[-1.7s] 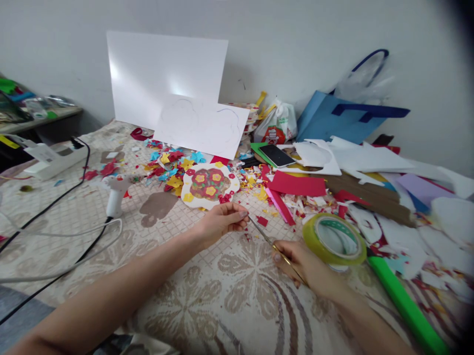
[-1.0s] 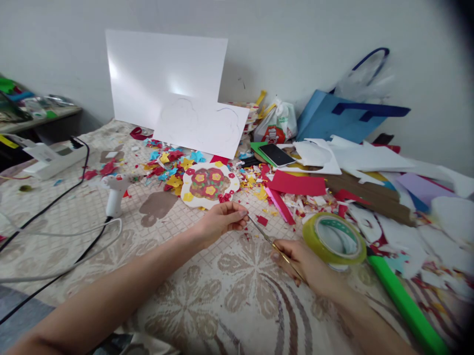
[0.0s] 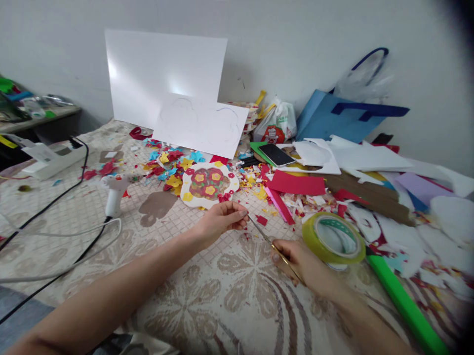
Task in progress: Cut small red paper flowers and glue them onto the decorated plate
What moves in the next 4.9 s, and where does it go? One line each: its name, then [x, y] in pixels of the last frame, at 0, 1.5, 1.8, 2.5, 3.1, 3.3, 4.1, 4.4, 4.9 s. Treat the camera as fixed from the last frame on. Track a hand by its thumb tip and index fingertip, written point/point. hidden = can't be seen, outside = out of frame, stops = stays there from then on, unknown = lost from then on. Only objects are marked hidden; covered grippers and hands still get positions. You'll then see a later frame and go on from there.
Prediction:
gold-handled scissors: [272, 245] [272, 244] [273, 244] [273, 244] [273, 243] [273, 244] [275, 247] [272, 236] [268, 221]
right hand: [265, 254]/[282, 267] [271, 250]/[285, 269] [271, 251]/[285, 269] [269, 252]/[285, 269] [267, 253]/[284, 268] [267, 253]/[282, 267] [265, 251]/[282, 265] [269, 243]/[282, 253] [281, 235]/[278, 227]

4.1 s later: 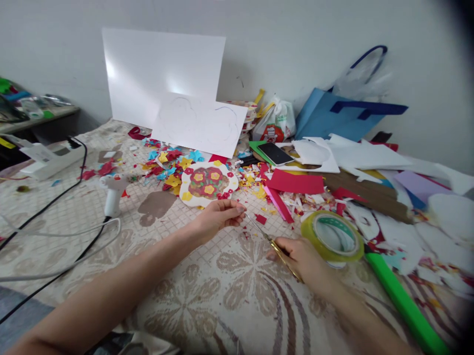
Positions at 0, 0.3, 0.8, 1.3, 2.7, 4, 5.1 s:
gold-handled scissors: [274, 246] [271, 235] [267, 220] [265, 216] stops
small red paper flower: [244, 209] [244, 207] [252, 218] [257, 218] [255, 222] stops
left hand: [246, 208]/[243, 211] [245, 208]/[242, 208] [252, 218]/[250, 219] [256, 222]/[255, 221] [254, 225]/[255, 222] stops
right hand: [264, 249]/[281, 263] [268, 242]/[281, 251] [279, 234]/[277, 226] [260, 218]/[260, 224] [259, 226]/[258, 227] [258, 229]/[258, 232] [262, 236]/[259, 238]

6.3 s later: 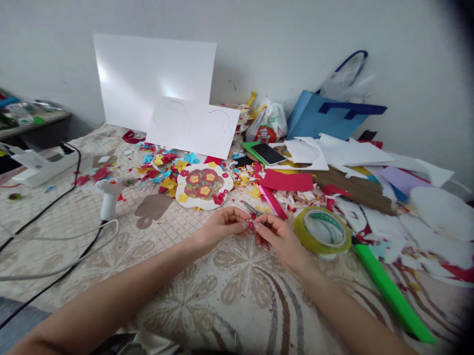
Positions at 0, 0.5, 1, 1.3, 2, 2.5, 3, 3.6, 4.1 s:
small red paper flower: [251, 225] [250, 224] [250, 224] [246, 220] [219, 198] stops
left hand: [251, 227]/[248, 221] [251, 227]/[247, 219] [251, 228]/[247, 220] [249, 224]/[246, 218] [215, 198]/[220, 199] [229, 203]/[234, 206] [240, 220]/[246, 222] [245, 225]/[247, 218] [245, 228]/[249, 227]
right hand: [254, 224]/[255, 227] [254, 226]/[254, 227] [255, 228]/[254, 228] [256, 222]/[257, 227] [260, 219]/[260, 224] [270, 219]/[265, 221] [258, 219]/[253, 219] [254, 222]/[244, 220] [259, 219]/[256, 213]

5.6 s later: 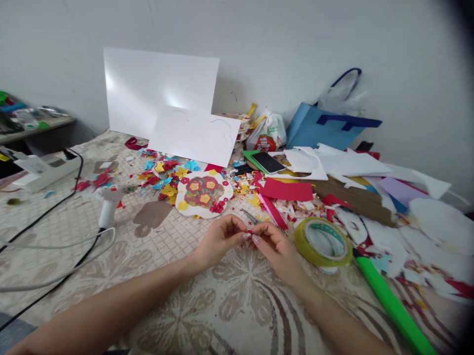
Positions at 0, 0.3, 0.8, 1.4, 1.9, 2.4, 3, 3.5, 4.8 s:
left hand: [253, 237]/[246, 233] [251, 237]/[246, 237] [251, 233]/[244, 228] [252, 236]/[247, 237] [252, 236]/[245, 240] [243, 220]/[249, 236] [251, 234]/[246, 238] stops
right hand: [254, 236]/[254, 235] [255, 235]/[255, 238] [251, 237]/[254, 242] stops

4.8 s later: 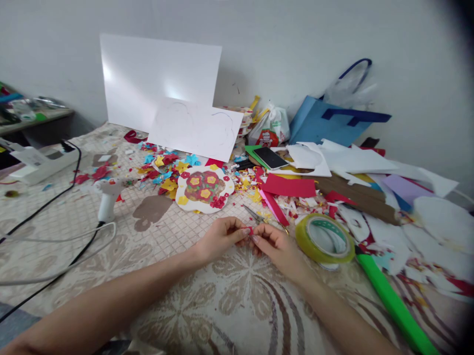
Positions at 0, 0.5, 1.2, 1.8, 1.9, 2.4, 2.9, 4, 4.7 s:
gold-handled scissors: [260, 219] [262, 222] [268, 224] [267, 225] [265, 230] [256, 240] [256, 239] [255, 240] [261, 213]
small red paper square: [250, 231] [248, 228] [250, 232] [247, 222] [246, 219] [241, 213] [242, 214] [240, 213] [251, 232]
left hand: [252, 230]/[247, 237] [252, 228]/[245, 235] [255, 233]/[248, 239] [248, 224]/[242, 227] [247, 220]/[241, 223] [244, 216]/[239, 219] [245, 217]/[240, 221] [244, 216]/[239, 219] [254, 232]/[250, 236]
right hand: [254, 236]/[254, 241] [277, 236]/[269, 229] [255, 235]/[257, 242] [264, 229]/[257, 241] [263, 233]/[255, 245] [257, 245]/[257, 263] [254, 246]/[256, 262] [251, 244]/[257, 263] [268, 228]/[263, 223]

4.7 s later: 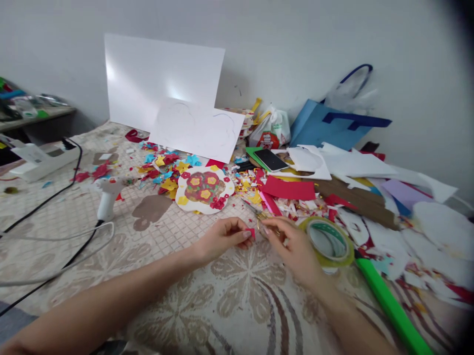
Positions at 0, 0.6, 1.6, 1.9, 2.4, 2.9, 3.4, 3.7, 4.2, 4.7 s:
small red paper square: [250, 234] [256, 245] [256, 245] [256, 245] [254, 243] [255, 238] [255, 239] [255, 236] stops
left hand: [254, 233]/[250, 238] [258, 246]/[254, 250] [258, 245]/[254, 250] [259, 244]/[253, 249] [257, 241]/[251, 246] [253, 242]/[250, 236] [251, 242]/[253, 241] [251, 237]/[251, 237] stops
right hand: [268, 230]/[262, 225] [259, 240]/[259, 247] [259, 242]/[259, 246] [259, 241]/[258, 246] [259, 246]/[258, 249] [258, 237]/[259, 243] [257, 238]/[259, 245] [259, 241]/[258, 236] [258, 239]/[258, 239] [257, 238]/[259, 242]

